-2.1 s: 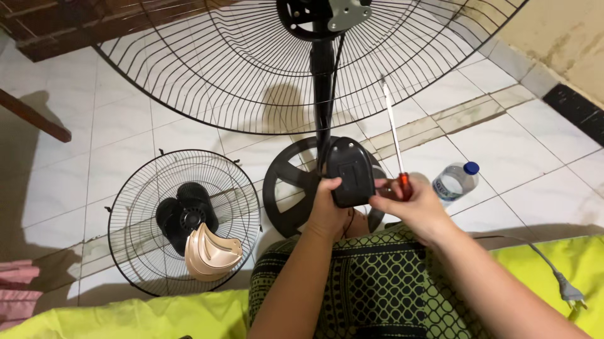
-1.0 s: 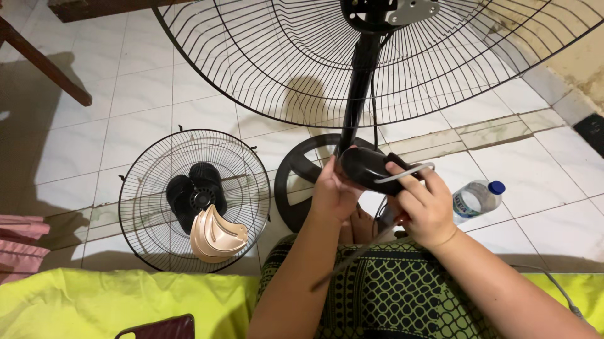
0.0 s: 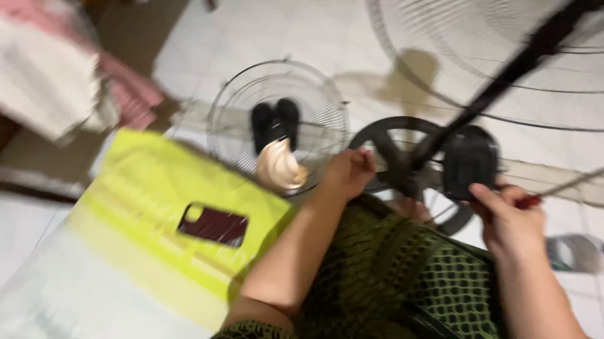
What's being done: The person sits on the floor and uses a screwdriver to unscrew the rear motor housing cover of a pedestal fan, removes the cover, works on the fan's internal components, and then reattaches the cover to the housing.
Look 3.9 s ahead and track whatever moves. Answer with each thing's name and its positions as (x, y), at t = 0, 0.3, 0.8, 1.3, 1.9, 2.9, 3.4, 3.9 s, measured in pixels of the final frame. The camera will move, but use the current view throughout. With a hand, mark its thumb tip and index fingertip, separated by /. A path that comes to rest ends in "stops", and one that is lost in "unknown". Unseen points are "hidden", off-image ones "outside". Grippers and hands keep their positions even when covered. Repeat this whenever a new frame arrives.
black plastic fan switch housing: (470, 163) (450, 131) (447, 142) (450, 149) (454, 153) (456, 155) (457, 156) (451, 161)
long red-handled screwdriver: (557, 189) hidden hidden hidden hidden hidden hidden (495, 182)
left hand: (364, 150)/(363, 146) (252, 145)/(269, 131) (240, 182)/(248, 166) (237, 191)/(244, 181) (254, 196)/(259, 172) (257, 187)/(260, 178) (262, 187)/(263, 180) (256, 172)/(253, 167)
right hand: (479, 190)/(507, 206) (458, 148)/(476, 159) (453, 156)/(454, 154) (452, 162)/(453, 160) (457, 166)/(457, 165) (459, 165)/(459, 172) (459, 168)/(459, 170) (458, 182)/(477, 191)

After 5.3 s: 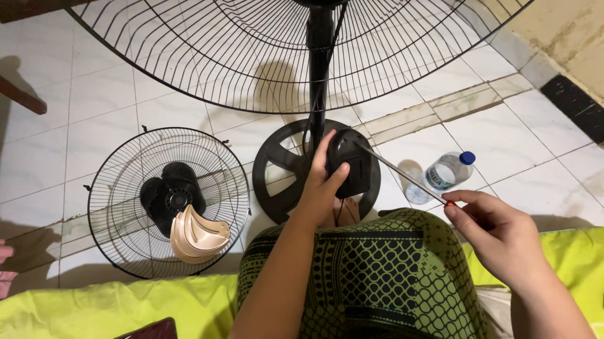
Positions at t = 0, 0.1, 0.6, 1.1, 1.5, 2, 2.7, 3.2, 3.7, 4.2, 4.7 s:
black plastic fan switch housing: (349, 163) (349, 164) (352, 164) (351, 161) (346, 154) (348, 153) (337, 145) (337, 144) (342, 147) (339, 144) (343, 148)
long red-handled screwdriver: (425, 189) (425, 191) (424, 184) (423, 177) (421, 174) (416, 167) (415, 154) (402, 162) stops
left hand: (348, 166)/(336, 132) (348, 167)/(335, 134) (352, 167)/(340, 133) (351, 166)/(339, 132) (349, 161)/(337, 127) (352, 159)/(338, 124) (344, 151)/(326, 119) (341, 152)/(324, 117) (345, 152)/(330, 120) stops
right hand: (455, 216)/(450, 200) (453, 217)/(448, 201) (439, 200)/(443, 187) (430, 191)/(436, 183) (426, 179)/(417, 181) (420, 178)/(412, 171) (446, 151)/(420, 151) (423, 163)/(432, 190) (411, 173)/(432, 173) (421, 164)/(417, 185) (424, 182)/(422, 159)

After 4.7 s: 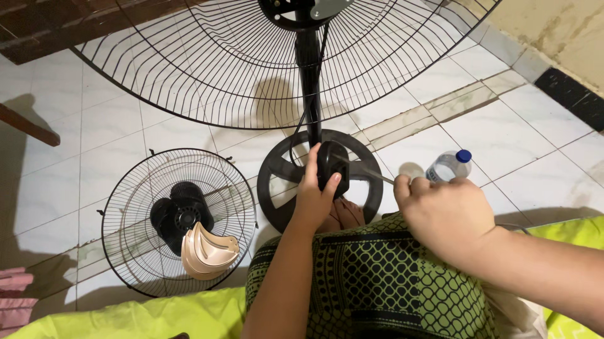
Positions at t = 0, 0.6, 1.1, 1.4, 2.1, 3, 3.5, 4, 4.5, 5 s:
black plastic fan switch housing: (332, 169) (322, 162) (327, 162) (328, 163) (327, 161) (321, 158) (323, 158) (316, 151) (330, 115) (327, 135)
long red-handled screwdriver: (393, 183) (389, 182) (392, 167) (390, 168) (393, 164) (388, 174) (391, 161) (382, 159) (396, 127) (384, 148)
left hand: (338, 173)/(318, 142) (328, 169)/(309, 139) (332, 169)/(311, 138) (334, 169)/(311, 139) (334, 169)/(312, 139) (329, 165)/(307, 134) (329, 165)/(310, 133) (322, 157)/(299, 129) (334, 121)/(313, 89) (332, 141)/(312, 111)
right hand: (417, 200)/(413, 176) (415, 177)/(393, 203) (407, 180)/(419, 178) (423, 188)/(418, 174) (404, 172)/(403, 167) (403, 166)/(408, 192) (407, 176)/(420, 171) (405, 158)/(389, 165) (423, 129)/(413, 149) (410, 159)/(406, 145)

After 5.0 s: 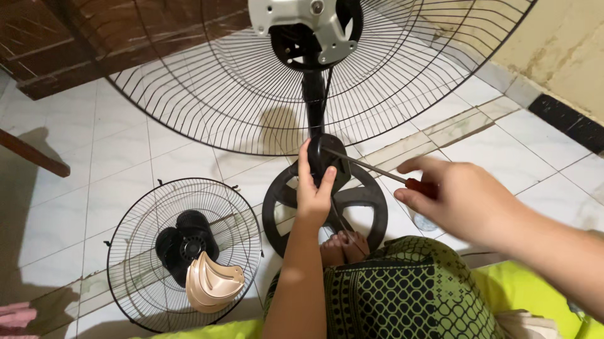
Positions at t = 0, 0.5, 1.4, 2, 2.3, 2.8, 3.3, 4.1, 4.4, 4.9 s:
long red-handled screwdriver: (387, 174) (390, 186) (393, 177) (396, 175) (386, 180) (400, 196) (407, 168) (401, 175) stops
right hand: (415, 185)/(410, 171) (416, 189)/(411, 213) (425, 160)/(413, 189) (417, 195)/(431, 188) (414, 175)/(414, 183) (427, 200)/(410, 220) (425, 184)/(450, 184) (431, 187)/(427, 155) (425, 194)/(422, 155) (421, 193)/(435, 129)

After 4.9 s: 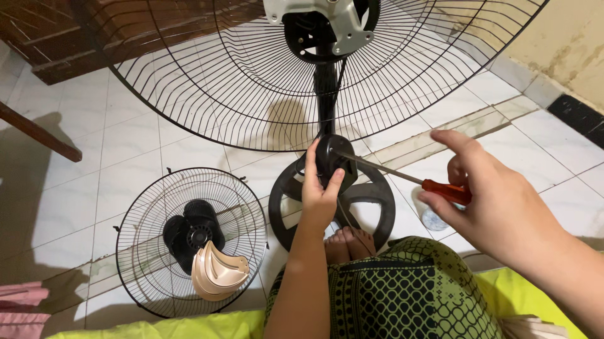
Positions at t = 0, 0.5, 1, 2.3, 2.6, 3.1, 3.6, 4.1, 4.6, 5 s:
black plastic fan switch housing: (336, 163) (337, 163) (338, 163) (357, 168) (344, 191) (351, 181) (363, 160) (367, 154) (353, 160) hidden
long red-handled screwdriver: (404, 176) (403, 178) (405, 179) (410, 132) (351, 244) (367, 270) (436, 195) hidden hidden hidden
left hand: (341, 171)/(320, 138) (342, 170)/(320, 138) (342, 171)/(320, 138) (306, 163)/(317, 149) (310, 168)/(335, 157) (313, 167)/(334, 157) (300, 177)/(307, 165) (202, 262)/(209, 258) outside outside
right hand: (422, 197)/(439, 135) (425, 198)/(436, 141) (422, 199)/(437, 142) (373, 185)/(394, 178) (373, 213)/(375, 207) (376, 203)/(388, 199) (375, 183)/(402, 191) (383, 169)/(404, 173) (367, 167)/(365, 166) unknown

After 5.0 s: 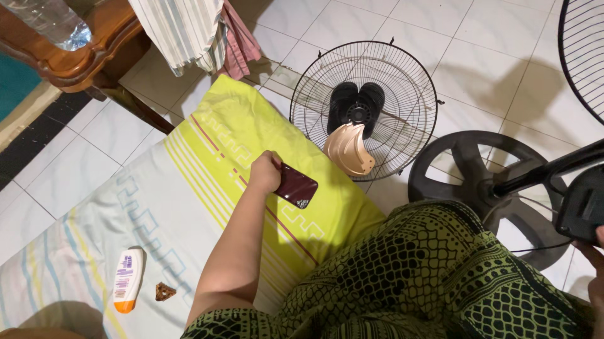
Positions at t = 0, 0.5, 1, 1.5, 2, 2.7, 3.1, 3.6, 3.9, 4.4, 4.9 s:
black plastic fan switch housing: hidden hidden hidden hidden (595, 210) (576, 208) (552, 175) (549, 166) (547, 166) (546, 171) (547, 176)
left hand: (277, 166)/(278, 161) (278, 163)/(278, 154) (277, 160)/(276, 154) (274, 164)/(274, 157) (436, 179)/(433, 164) (573, 208)/(582, 211) (552, 172)/(561, 172) (544, 160)/(560, 163) (545, 162)/(556, 167) (544, 172)/(554, 168) (549, 179)/(553, 162)

